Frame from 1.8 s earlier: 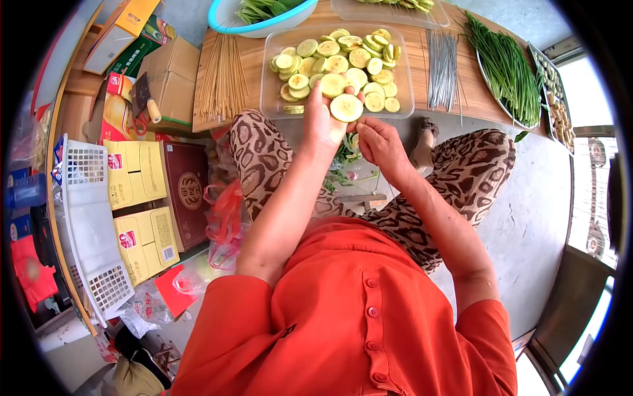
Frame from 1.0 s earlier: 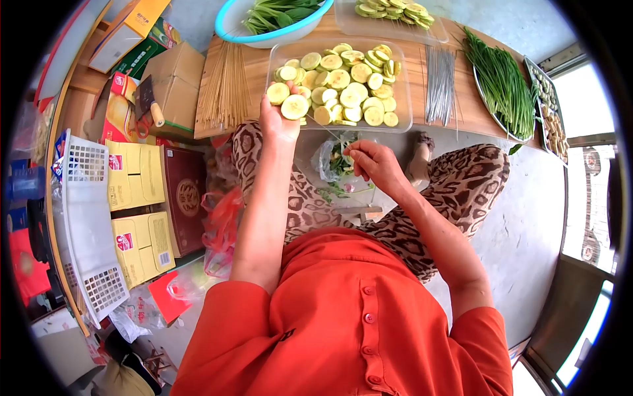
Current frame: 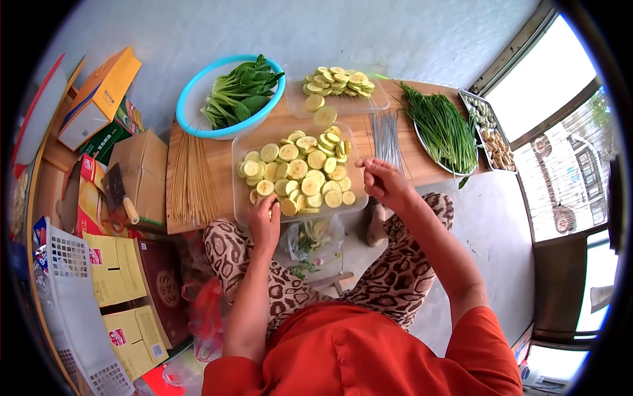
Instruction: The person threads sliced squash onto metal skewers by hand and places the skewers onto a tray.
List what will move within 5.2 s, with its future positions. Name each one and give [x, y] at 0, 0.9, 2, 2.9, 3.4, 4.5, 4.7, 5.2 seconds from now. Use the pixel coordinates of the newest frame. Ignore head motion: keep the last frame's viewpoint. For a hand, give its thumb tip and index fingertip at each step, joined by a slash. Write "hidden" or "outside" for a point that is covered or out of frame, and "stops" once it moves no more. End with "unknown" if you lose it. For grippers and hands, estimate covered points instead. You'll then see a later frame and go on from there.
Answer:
metal skewer: [349, 149] [353, 95] hidden hidden hidden hidden hidden hidden
round squash slice: [325, 117] [341, 78] hidden hidden hidden hidden hidden hidden
round squash slice: [315, 102] [336, 69] hidden hidden hidden hidden hidden hidden
metal skewer: hidden hidden [390, 157] [388, 159] [317, 241] [358, 205] [357, 208] [337, 233]
round squash slice: hidden hidden hidden hidden hidden hidden [305, 167] [279, 184]
left hand: [277, 204]/[275, 196] [292, 207]/[290, 196] [303, 218]/[306, 209] [301, 223]/[304, 215] [299, 205]/[306, 203] [324, 184]/[315, 173] [322, 184]/[314, 171] [269, 187]/[275, 177]
right hand: [368, 161]/[359, 165] [362, 97]/[360, 101] [394, 168]/[395, 165] [384, 160]/[383, 166] [328, 254]/[329, 257] [358, 203]/[355, 208] [358, 206]/[354, 210] [343, 228]/[335, 234]

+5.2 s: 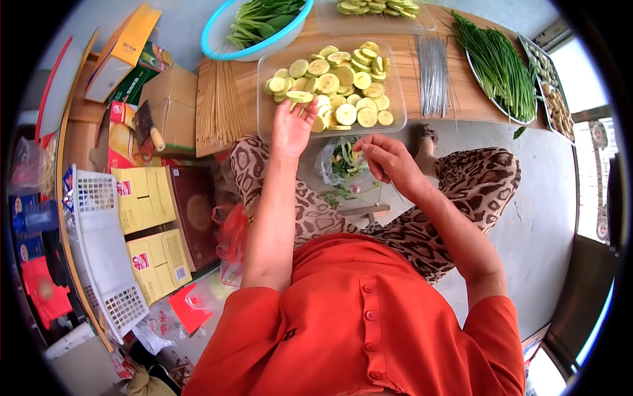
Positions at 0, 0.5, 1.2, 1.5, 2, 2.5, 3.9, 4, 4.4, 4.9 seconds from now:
metal skewer: [358, 150] [341, 163] [344, 164] [343, 164] [337, 162] [328, 160] [364, 119] [372, 120] [381, 124] [372, 136]
round squash slice: [300, 96] [289, 107] [290, 107] [291, 108] [290, 109] [291, 109] [349, 77] [358, 76] [367, 83] [351, 95]
left hand: [288, 100]/[296, 90] [273, 109]/[287, 96] [274, 109]/[289, 97] [274, 109]/[290, 97] [275, 108]/[295, 99] [275, 109]/[296, 101] [300, 95]/[303, 94] [312, 90]/[307, 84] [336, 89]/[329, 72] [312, 79]/[308, 75]
right hand: [365, 145]/[357, 152] [352, 163]/[345, 169] [353, 164]/[348, 171] [353, 164]/[348, 171] [347, 163]/[341, 169] [335, 156]/[330, 162] [366, 111]/[358, 114] [376, 110]/[366, 113] [384, 115]/[374, 119] [374, 127]/[366, 133]

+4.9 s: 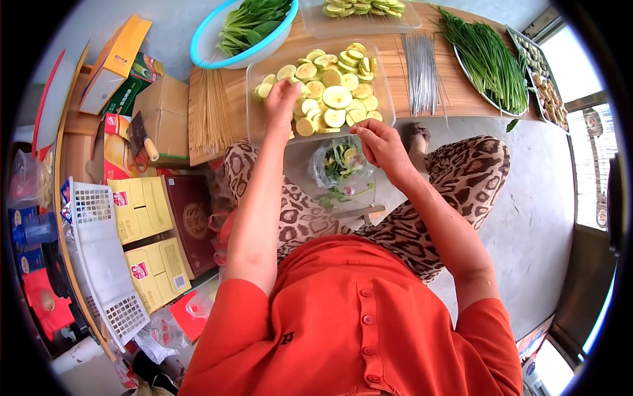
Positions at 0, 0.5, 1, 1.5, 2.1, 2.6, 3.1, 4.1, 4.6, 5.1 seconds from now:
metal skewer: [359, 138] [336, 169] [336, 168] [334, 168] [324, 163] [315, 159] [310, 155] [328, 176] [337, 206] [306, 180]
round squash slice: [336, 97] [304, 134] [305, 134] [303, 133] [297, 129] [290, 127] [288, 123] [307, 148] [322, 187] [274, 150]
round squash slice: [295, 87] [274, 108] [274, 108] [275, 109] [275, 110] [274, 111] [275, 110] [281, 116] [294, 146] [243, 116]
left hand: [298, 84]/[295, 80] [259, 109]/[280, 101] [260, 110]/[281, 101] [260, 110]/[281, 101] [261, 109]/[281, 100] [260, 110]/[279, 100] [260, 110]/[280, 100] [259, 114]/[290, 91] [258, 144]/[310, 112] [215, 121]/[249, 88]
right hand: [360, 128]/[353, 135] [335, 158]/[331, 165] [335, 159]/[331, 165] [333, 158]/[330, 165] [325, 155]/[321, 161] [317, 153]/[313, 158] [311, 150]/[309, 156] [340, 194]/[332, 197] [341, 214]/[330, 215] [332, 216]/[326, 208]

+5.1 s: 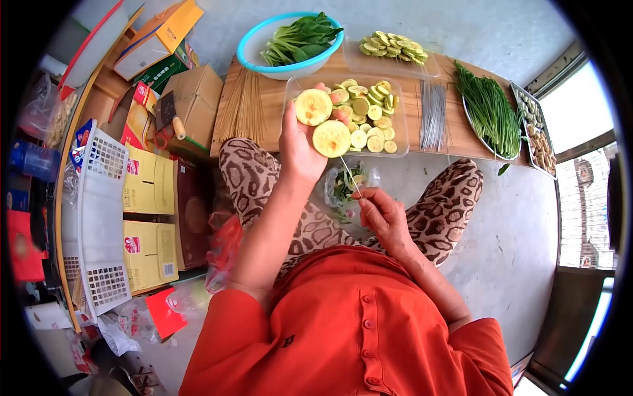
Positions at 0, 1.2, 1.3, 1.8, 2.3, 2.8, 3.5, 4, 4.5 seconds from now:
metal skewer: [347, 170] [392, 47] [393, 49] hidden hidden hidden hidden hidden hidden
round squash slice: [331, 139] [389, 32] [390, 36] hidden hidden hidden hidden hidden hidden
round squash slice: [313, 107] [385, 26] [385, 30] hidden hidden hidden hidden hidden hidden
metal skewer: hidden hidden hidden hidden [433, 117] [426, 125] [347, 150] [365, 168] [384, 166]
left hand: [289, 103]/[323, 87] [307, 63]/[321, 68] [308, 62]/[321, 68] [314, 68]/[326, 72] [320, 76]/[329, 81] [323, 78]/[332, 82] [343, 99]/[349, 105] [368, 115]/[369, 119] [356, 136]/[354, 130]
right hand: [364, 202]/[359, 197] [395, 45]/[392, 48] [396, 46]/[393, 50] [427, 106]/[427, 112] [425, 137]/[430, 141] [426, 130]/[425, 135] [351, 177]/[352, 184] [367, 150]/[358, 155] [388, 161]/[382, 164]

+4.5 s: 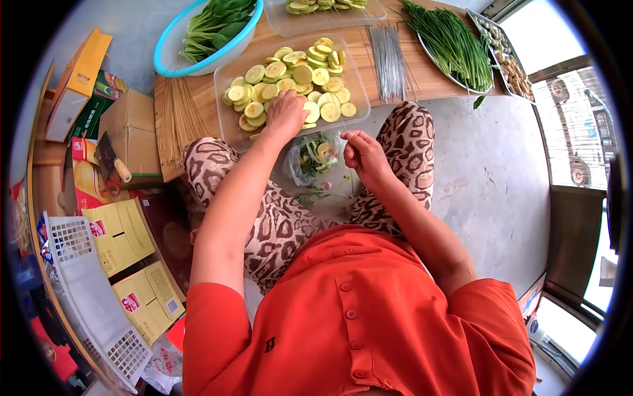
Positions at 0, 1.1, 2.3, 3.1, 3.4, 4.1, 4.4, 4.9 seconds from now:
metal skewer: [347, 140] [295, 150] [283, 144] [280, 130] [282, 127] [340, 133] [344, 141] [344, 139]
round squash slice: [289, 95] [239, 80] [237, 82] [255, 85] [260, 84] [321, 92] [326, 101] [323, 101]
left hand: [307, 112]/[303, 105] [220, 75]/[247, 69] [221, 77]/[242, 71] [239, 76]/[260, 72] [244, 75]/[267, 71] [277, 92]/[274, 89] [280, 104]/[277, 99] [274, 95]/[269, 89]
right hand: [351, 133]/[344, 138] [305, 152]/[296, 158] [292, 147]/[285, 153] [281, 125]/[274, 131] [282, 119]/[274, 125] [342, 124]/[333, 127] [347, 131]/[339, 135] [344, 125]/[336, 131]

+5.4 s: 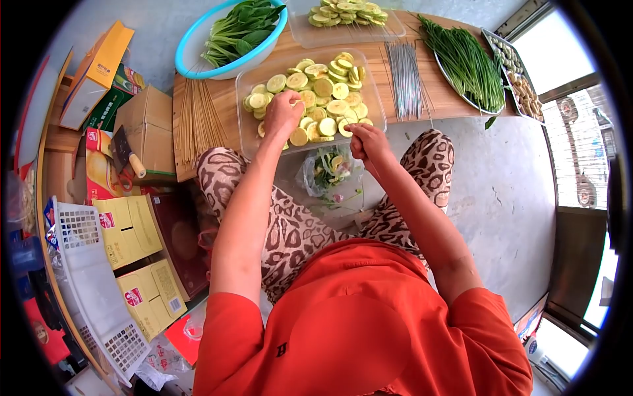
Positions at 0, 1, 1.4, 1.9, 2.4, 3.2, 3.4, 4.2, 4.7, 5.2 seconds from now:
metal skewer: [353, 140] [340, 157] [334, 162] [328, 163] [324, 163] [318, 162] [317, 160] [319, 160] [317, 161] [307, 155]
round squash slice: [337, 107] [311, 119] [303, 123] [298, 125] [295, 124] [291, 121] [289, 121] [294, 120] [293, 120] [278, 114]
round squash slice: [295, 101] [293, 86] [270, 88] [267, 89] [268, 90] [269, 90] [268, 90] [266, 91] stops
left hand: [302, 104]/[298, 99] [292, 78]/[300, 86] [255, 80]/[283, 78] [251, 84]/[280, 79] [252, 84]/[279, 80] [255, 83]/[281, 80] [254, 83]/[280, 80] [256, 80]/[279, 78] [255, 80]/[278, 78] [247, 81]/[273, 77]
right hand: [352, 127]/[345, 129] [342, 146]/[333, 150] [337, 152]/[328, 158] [331, 154]/[321, 161] unknown

